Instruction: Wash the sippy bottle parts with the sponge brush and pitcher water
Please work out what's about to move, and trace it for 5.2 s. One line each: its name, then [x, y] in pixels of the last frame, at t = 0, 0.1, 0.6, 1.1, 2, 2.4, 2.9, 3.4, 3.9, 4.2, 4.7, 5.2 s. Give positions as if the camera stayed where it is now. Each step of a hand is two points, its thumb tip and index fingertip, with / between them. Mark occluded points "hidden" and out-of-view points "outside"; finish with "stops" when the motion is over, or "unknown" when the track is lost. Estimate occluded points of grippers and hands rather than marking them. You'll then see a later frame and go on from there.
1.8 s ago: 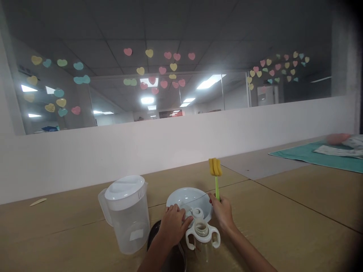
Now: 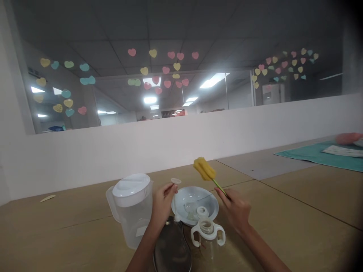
yellow sponge brush with green handle: [212, 178] [206, 186] [201, 185] [202, 189] [202, 189] [200, 200] [200, 193] [200, 195] [202, 191] [202, 191] [206, 192] [203, 207]
straw with white weighted ball: [176, 201] [178, 204] [164, 242] [163, 263] [165, 256] stops
clear dome bottle cap: [189, 207] [189, 207] [189, 207] [189, 207] [183, 195] [188, 196] [170, 204] [174, 228] stops
clear silicone nipple: [192, 216] [192, 216] [192, 216] [192, 216] [192, 216] [192, 216] [192, 216] [192, 216] [192, 216] [191, 215] [184, 193] [176, 224]
left hand: [178, 185]/[179, 187] [181, 186]/[182, 187] [169, 215]/[173, 203] [184, 207]/[182, 213] [190, 200]/[187, 188] [194, 200]/[192, 185] [171, 216]/[174, 200] [176, 237]/[176, 210] [187, 212]/[192, 214] [192, 212]/[193, 214] [183, 191]/[181, 185] [174, 230]/[176, 222]
right hand: [214, 192]/[219, 200] [212, 194]/[217, 201] [209, 193]/[216, 199] [215, 191]/[224, 203] [216, 191]/[217, 204] [215, 196]/[217, 206] [218, 192]/[222, 201] [218, 192]/[220, 202] [220, 191]/[221, 200] [220, 191]/[222, 201] [221, 193]/[223, 205] [216, 195]/[225, 205]

